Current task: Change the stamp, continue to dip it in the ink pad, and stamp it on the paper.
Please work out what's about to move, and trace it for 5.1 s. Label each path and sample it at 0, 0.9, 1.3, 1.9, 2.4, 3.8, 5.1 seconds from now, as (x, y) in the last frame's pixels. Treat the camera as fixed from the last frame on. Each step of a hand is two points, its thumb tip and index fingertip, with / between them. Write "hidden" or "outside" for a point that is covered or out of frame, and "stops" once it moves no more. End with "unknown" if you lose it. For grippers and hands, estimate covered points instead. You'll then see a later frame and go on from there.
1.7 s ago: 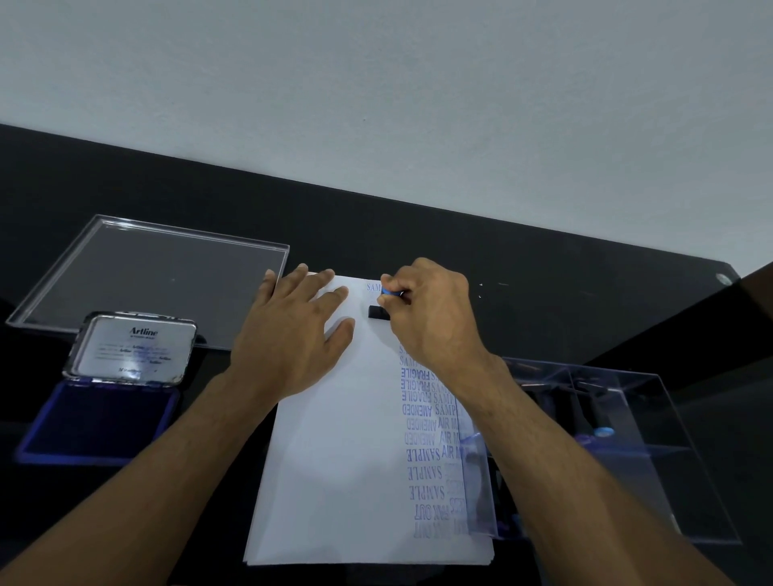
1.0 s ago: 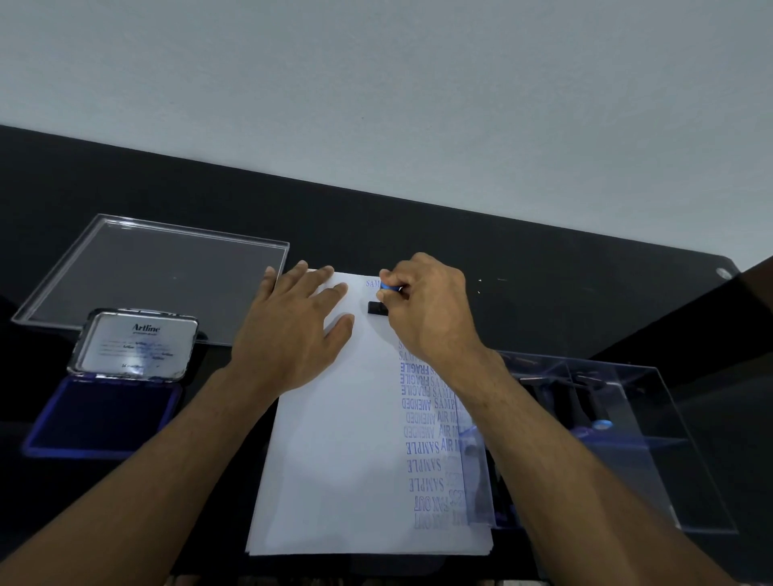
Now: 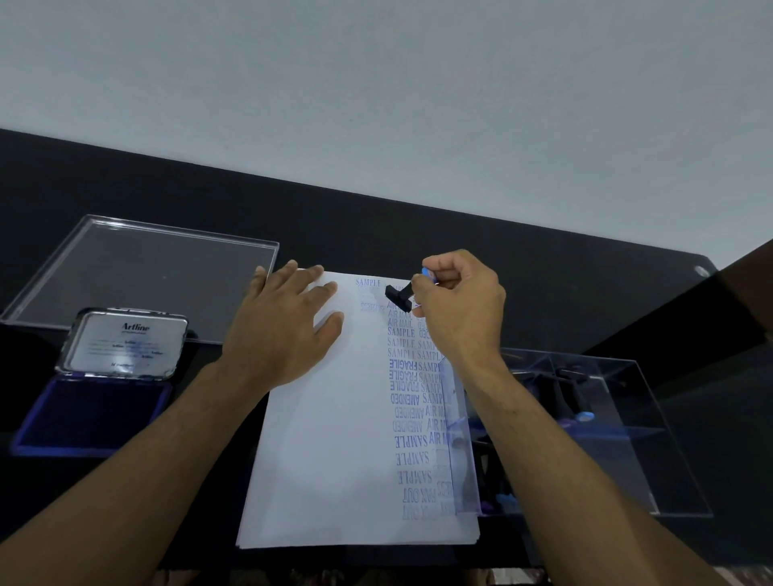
black rubber stamp with blue cap: (407, 291) (660, 448) (753, 533) (688, 508) hidden hidden (600, 499)
black rubber stamp with blue cap: (574, 399) (574, 399) (574, 399) (574, 399) (574, 399) (604, 398) (136, 386)
left hand: (337, 314)/(328, 287) (512, 420)/(495, 370) (579, 433)/(555, 376) (564, 426)/(542, 381) (553, 421)/(542, 379) (556, 417)/(543, 371) (49, 469)/(17, 411)
right hand: (421, 276)/(425, 266) (594, 400)/(602, 390) (680, 481)/(694, 476) (653, 479)/(658, 492) (619, 428)/(603, 401) (630, 404)/(623, 386) (101, 404)/(87, 369)

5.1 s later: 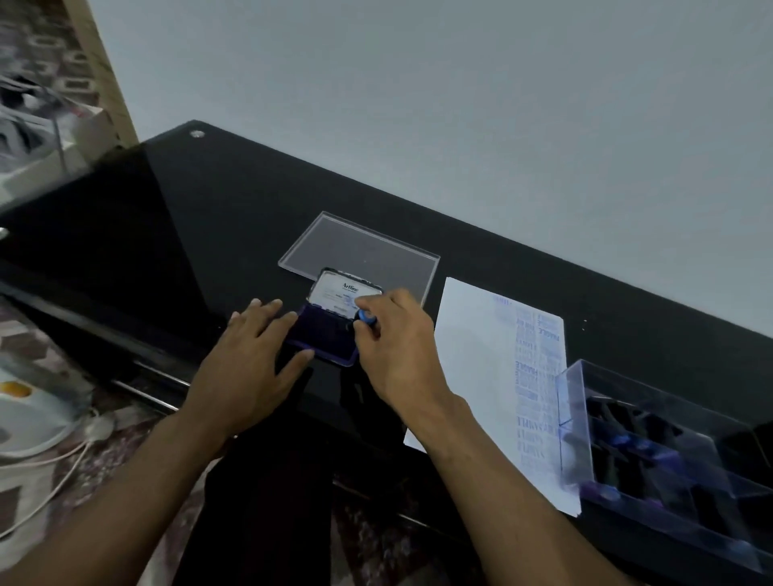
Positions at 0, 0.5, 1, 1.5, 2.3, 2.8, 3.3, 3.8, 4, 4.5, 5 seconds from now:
black rubber stamp with blue cap: (362, 319) (335, 312) (333, 317) (333, 320) (331, 317) (331, 317) (331, 317) (331, 317) (334, 314) (443, 319) (529, 320)
left hand: (310, 352)/(290, 316) (299, 346)/(284, 313) (299, 344)/(284, 311) (299, 344)/(284, 312) (298, 345)/(284, 311) (299, 345)/(284, 313) (298, 344)/(283, 312) (297, 345)/(283, 312) (298, 344)/(283, 308) (391, 332)/(376, 295) (471, 329)/(463, 296)
right hand: (365, 316)/(359, 295) (330, 310)/(329, 291) (330, 312)/(325, 297) (327, 318)/(327, 308) (329, 311)/(327, 299) (329, 314)/(327, 302) (328, 313)/(326, 301) (329, 313)/(328, 299) (335, 311)/(332, 293) (440, 318)/(442, 299) (535, 316)/(533, 305)

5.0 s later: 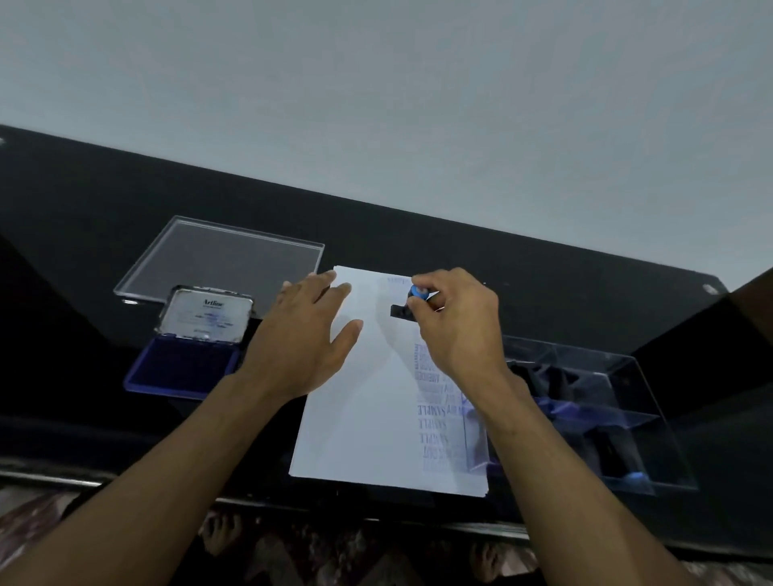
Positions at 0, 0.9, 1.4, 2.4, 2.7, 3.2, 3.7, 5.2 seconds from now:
black rubber stamp with blue cap: (411, 303) (405, 293) (401, 295) (403, 296) (403, 296) (403, 295) (402, 295) (428, 287)
left hand: (355, 324)/(344, 288) (373, 311)/(360, 290) stops
right hand: (417, 297)/(413, 285) (407, 283)/(408, 269) (403, 285)/(405, 272) (402, 289)/(405, 277) (401, 287)/(405, 274) (402, 288)/(405, 275) (401, 287)/(406, 275) (443, 274)/(447, 264)

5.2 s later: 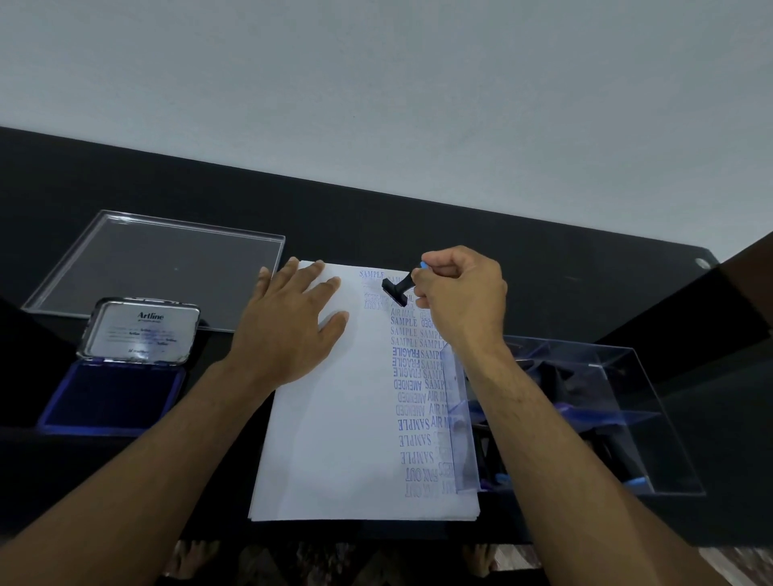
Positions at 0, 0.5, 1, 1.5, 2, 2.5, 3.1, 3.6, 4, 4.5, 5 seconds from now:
black rubber stamp with blue cap: (405, 284) (308, 305) (122, 357) (74, 386) (83, 390) (87, 388) (86, 384) (92, 375) (198, 354) (361, 326) (391, 291)
left hand: (341, 312)/(331, 281) (247, 340)/(235, 294) (76, 431)/(50, 369) (58, 441)/(40, 381) (58, 440)/(41, 378) (57, 441)/(41, 379) (59, 440)/(42, 381) (56, 437)/(37, 374) (153, 390)/(129, 340) (307, 353)/(292, 303) (343, 319)/(333, 288)
right hand: (421, 267)/(424, 257) (319, 284)/(320, 270) (121, 357)/(113, 329) (64, 389)/(54, 359) (72, 392)/(64, 364) (76, 389)/(71, 361) (75, 384)/(68, 355) (89, 373)/(83, 343) (198, 352)/(190, 324) (370, 316)/(368, 295) (398, 281)/(398, 261)

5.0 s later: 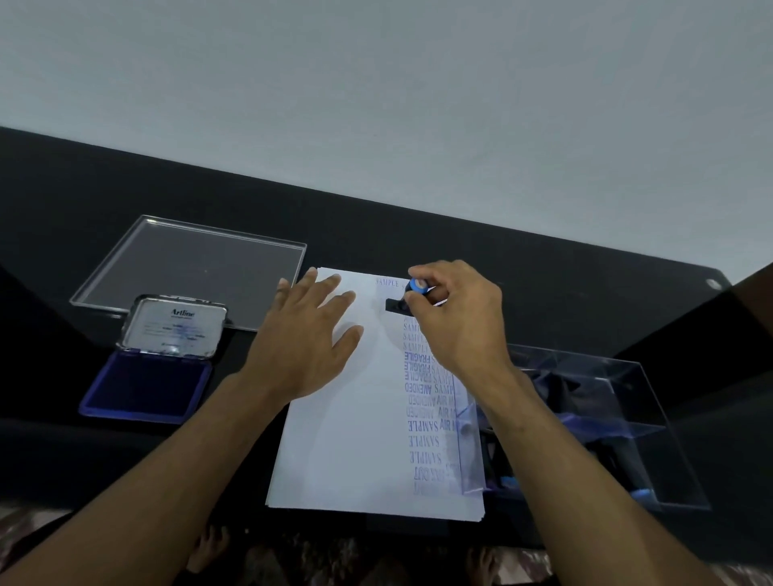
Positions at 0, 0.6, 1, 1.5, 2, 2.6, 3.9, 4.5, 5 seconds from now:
black rubber stamp with blue cap: (406, 297) (394, 304) (392, 307) (391, 308) (390, 308) (391, 308) (391, 309) (436, 290) (427, 298)
right hand: (413, 288)/(413, 270) (397, 293)/(399, 277) (392, 297)/(394, 281) (391, 301)/(393, 286) (390, 297)/(395, 278) (390, 300)/(395, 282) (391, 299)/(394, 281) (453, 278)/(457, 268) (446, 284)/(450, 273)

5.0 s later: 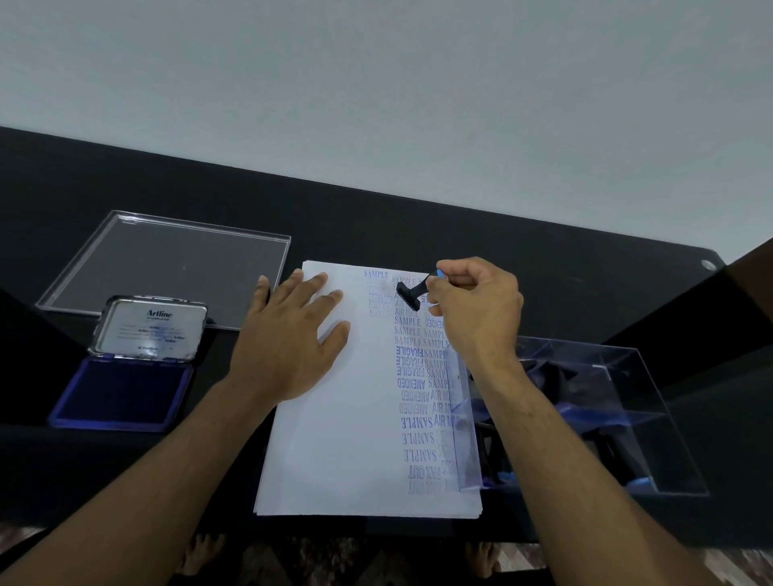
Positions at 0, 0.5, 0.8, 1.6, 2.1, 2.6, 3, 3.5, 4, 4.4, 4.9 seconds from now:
black rubber stamp with blue cap: (418, 290) (417, 291) (402, 293) (164, 349) (83, 365) (96, 380) (96, 383) (96, 384) (96, 382) (98, 383) (114, 359)
left hand: (343, 322)/(335, 295) (344, 322)/(334, 296) (336, 324)/(326, 287) (100, 419)/(78, 365) (67, 434)/(59, 375) (68, 432)/(61, 379) (70, 431)/(61, 378) (68, 431)/(59, 380) (71, 431)/(61, 377) (72, 430)/(62, 378) (73, 422)/(50, 362)
right hand: (437, 274)/(441, 263) (434, 275)/(439, 264) (420, 279)/(423, 264) (161, 347)/(159, 318) (84, 359)/(76, 331) (82, 385)/(77, 352) (83, 386)/(77, 360) (83, 387)/(78, 360) (84, 385)/(81, 357) (85, 384)/(82, 357) (113, 359)/(107, 327)

